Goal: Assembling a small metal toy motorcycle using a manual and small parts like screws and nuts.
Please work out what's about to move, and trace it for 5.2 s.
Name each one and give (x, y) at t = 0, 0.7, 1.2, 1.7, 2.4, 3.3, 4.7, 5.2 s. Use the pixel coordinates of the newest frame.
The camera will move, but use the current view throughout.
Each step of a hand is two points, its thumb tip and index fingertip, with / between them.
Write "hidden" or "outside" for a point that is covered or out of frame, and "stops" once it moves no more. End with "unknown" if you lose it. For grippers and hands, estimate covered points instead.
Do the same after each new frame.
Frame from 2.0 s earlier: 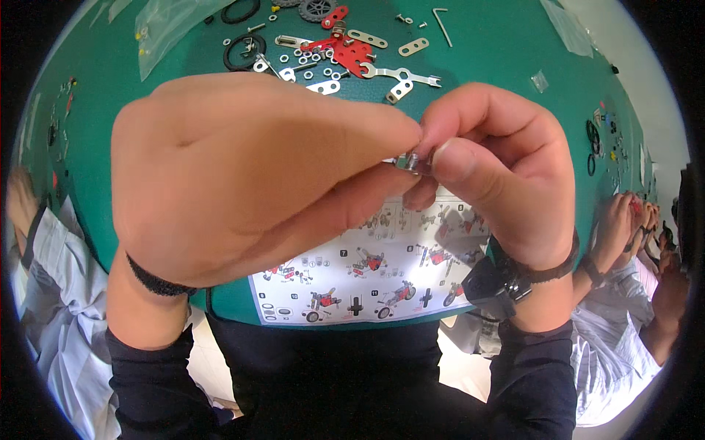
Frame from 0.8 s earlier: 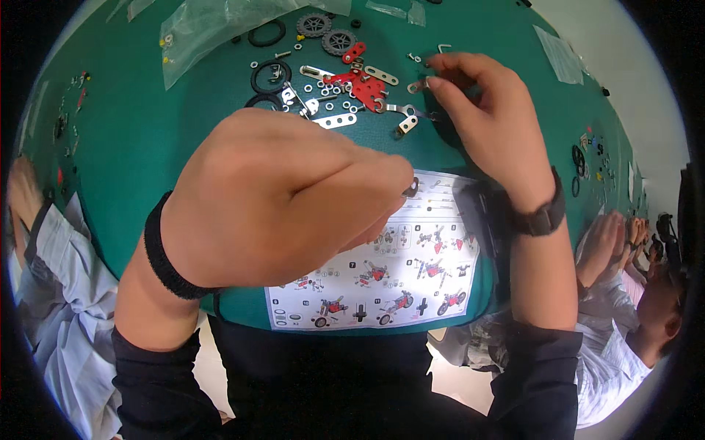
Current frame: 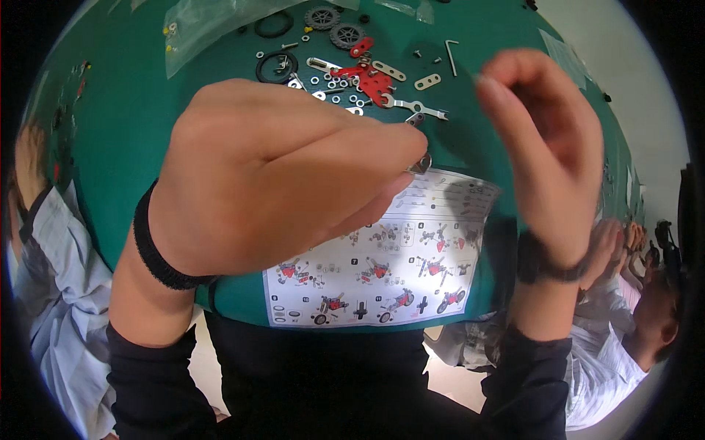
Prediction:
small silver U-bracket with screw: (422, 164) (421, 175) hidden hidden (419, 175) (427, 215) (434, 254) (437, 259)
left hand: (370, 180)/(401, 156) (366, 176)/(390, 160) (382, 178)/(408, 162) (355, 185)/(401, 161) (364, 170)/(390, 128) (380, 222)/(394, 173) (437, 270)/(396, 231) (458, 255)/(417, 237)
right hand: (484, 96)/(487, 87) (445, 166)/(446, 150) (441, 173)/(439, 158) (439, 186)/(431, 167) (445, 186)/(438, 158) (445, 222)/(444, 202) (416, 284)/(452, 257) (408, 297)/(453, 258)

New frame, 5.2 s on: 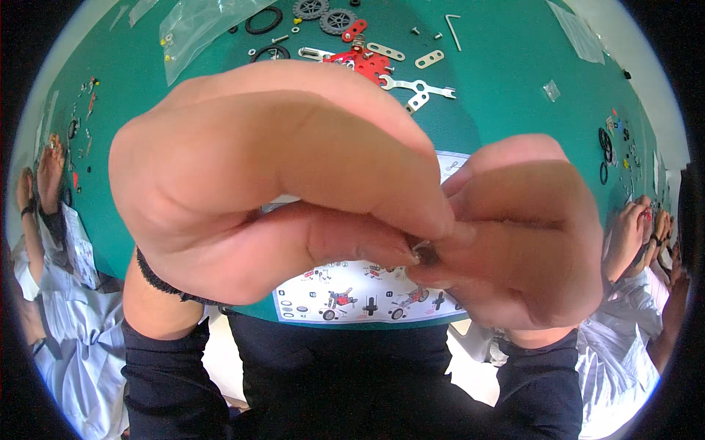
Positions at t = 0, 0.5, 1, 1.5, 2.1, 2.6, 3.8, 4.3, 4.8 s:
small silver U-bracket with screw: (421, 250) (409, 241) (410, 230) (405, 230) (412, 228) (417, 237) (421, 246) (420, 237) (459, 207)
small silver nut: (426, 256) (417, 247) (417, 239) (413, 238) (421, 238) hidden hidden (433, 251) (469, 222)
left hand: (438, 245)/(388, 224) (405, 224)/(345, 211) (403, 210)/(348, 201) (381, 212)/(333, 211) (372, 241)/(323, 198) (404, 248)/(342, 211) (446, 260)/(351, 222) (417, 302)/(363, 198) (456, 292)/(395, 170)
right hand: (400, 292)/(440, 249) (388, 267)/(423, 226) (394, 257)/(426, 215) (401, 261)/(423, 213) (412, 262)/(430, 214) (420, 259)/(433, 228) (418, 268)/(446, 237) (393, 265)/(430, 245) (426, 261)/(474, 214)

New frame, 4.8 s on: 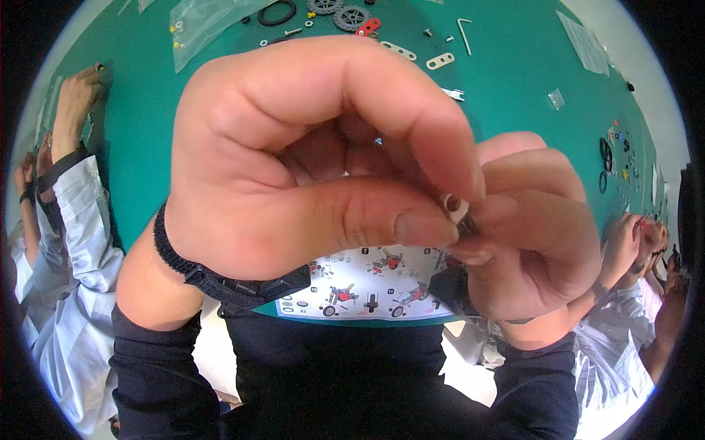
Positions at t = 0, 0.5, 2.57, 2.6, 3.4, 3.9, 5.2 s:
small silver U-bracket with screw: (458, 212) (447, 211) (435, 215) (436, 214) (416, 189) (422, 204) (436, 151)
small silver nut: (467, 225) (456, 220) hidden hidden hidden (427, 215) hidden
left hand: (455, 290)/(401, 176) (360, 273)/(326, 170) (440, 294)/(387, 186) (439, 293)/(389, 185) (392, 219)/(365, 159) (430, 234)/(384, 160) (403, 137)/(408, 150)
right hand: (426, 262)/(472, 218) (445, 269)/(464, 190) (423, 248)/(454, 224) (423, 249)/(454, 223) (420, 262)/(428, 183) (418, 267)/(423, 214) (437, 189)/(435, 156)

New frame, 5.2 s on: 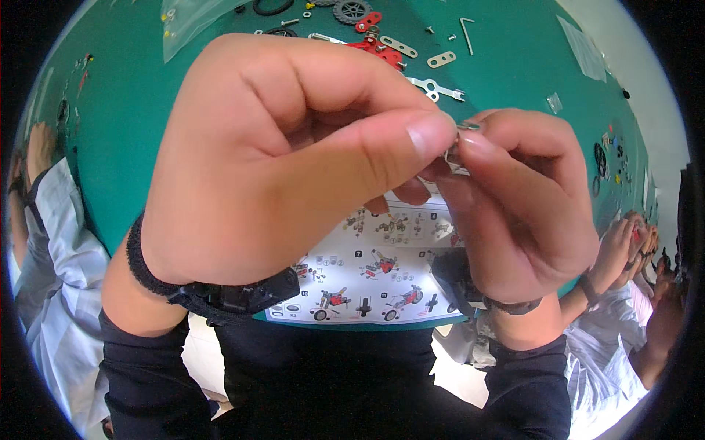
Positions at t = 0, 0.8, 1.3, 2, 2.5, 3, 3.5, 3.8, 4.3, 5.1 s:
small silver U-bracket with screw: (458, 143) (456, 188) (458, 201) (477, 193) (500, 180) (486, 185) (483, 191) (480, 190) (484, 191) (479, 185)
small silver nut: hidden hidden (459, 205) hidden hidden (488, 187) (487, 192) (487, 192) (487, 191) (481, 185)
left hand: (433, 123)/(429, 139) (430, 160)/(422, 196) (445, 187)/(435, 202) (472, 177)/(455, 191) (506, 163)/(478, 177) (493, 166)/(465, 183) (491, 166)/(463, 182) (488, 168)/(460, 183) (484, 169)/(461, 184) (477, 164)/(452, 173)
right hand: (450, 184)/(458, 148) (440, 246)/(454, 197) (432, 243)/(465, 199) (452, 227)/(490, 205) (463, 216)/(507, 179) (455, 219)/(503, 199) (448, 222)/(495, 202) (450, 216)/(490, 207) (455, 217)/(497, 198) (450, 216)/(490, 209)

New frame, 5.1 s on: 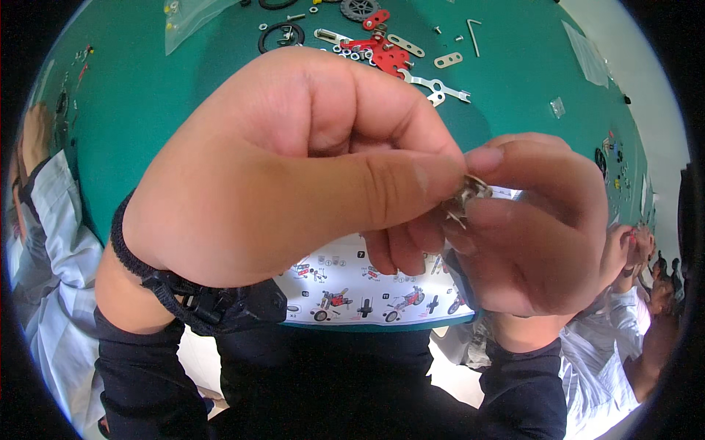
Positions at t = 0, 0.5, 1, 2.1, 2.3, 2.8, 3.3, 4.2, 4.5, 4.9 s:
small silver U-bracket with screw: (466, 198) (466, 196) (464, 185) (466, 188) (465, 180) (448, 213) (447, 224) (445, 129) (435, 128) (425, 121)
small silver nut: (468, 198) (469, 199) (469, 189) (468, 188) (465, 194) (457, 209) (449, 225) (445, 128) (437, 124) hidden
left hand: (461, 179)/(438, 186) (431, 177)/(424, 185) (455, 129)/(439, 163) (451, 149)/(432, 166) (437, 136)/(430, 159) (425, 203)/(421, 212) (429, 214)/(423, 215) (431, 104)/(429, 120) (422, 103)/(422, 103) (395, 114)/(399, 111)
right hand: (439, 226)/(476, 222) (441, 230)/(480, 215) (467, 246)/(481, 153) (465, 213)/(466, 174) (464, 211)/(462, 196) (448, 223)/(452, 231) (430, 256)/(452, 255) (480, 180)/(478, 151) (452, 146)/(441, 129) (434, 138)/(422, 125)

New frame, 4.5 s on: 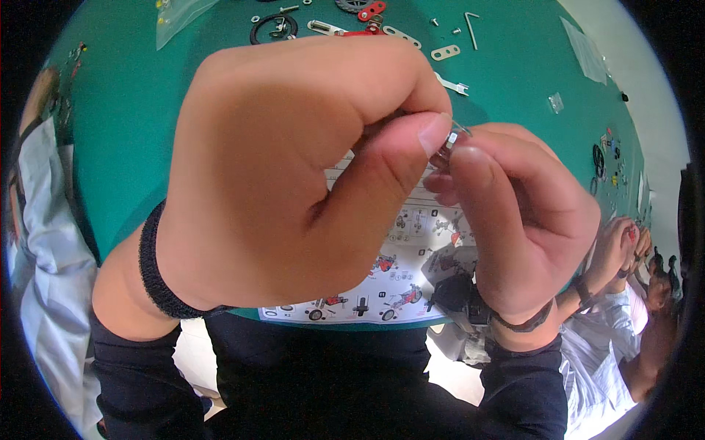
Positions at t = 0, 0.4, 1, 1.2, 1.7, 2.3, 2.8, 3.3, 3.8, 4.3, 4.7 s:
small silver U-bracket with screw: (449, 145) (437, 133) (450, 154) (452, 158) (446, 156) (445, 159) (423, 215) (419, 213) (433, 226) (422, 213) (408, 121)
small silver nut: (452, 140) hidden hidden hidden hidden hidden hidden (418, 215) (432, 229) (419, 213) (409, 121)
left hand: (439, 120)/(437, 116) (403, 126)/(407, 121) (432, 161)/(448, 142) (410, 157)/(430, 139) (422, 153)/(446, 140) (398, 161)/(384, 142) (403, 196)/(389, 208) (371, 191)/(367, 208) (389, 196)/(386, 218) (407, 199)/(391, 220) (398, 85)/(386, 130)
right hand: (466, 163)/(454, 143) (445, 151)/(432, 137) (450, 165)/(427, 140) (438, 169)/(419, 146) (434, 164)/(410, 145) (437, 163)/(425, 143) (423, 239)/(450, 174) (422, 246)/(438, 177) (436, 270)/(461, 186) (432, 253)/(450, 178) (462, 202)/(458, 172)

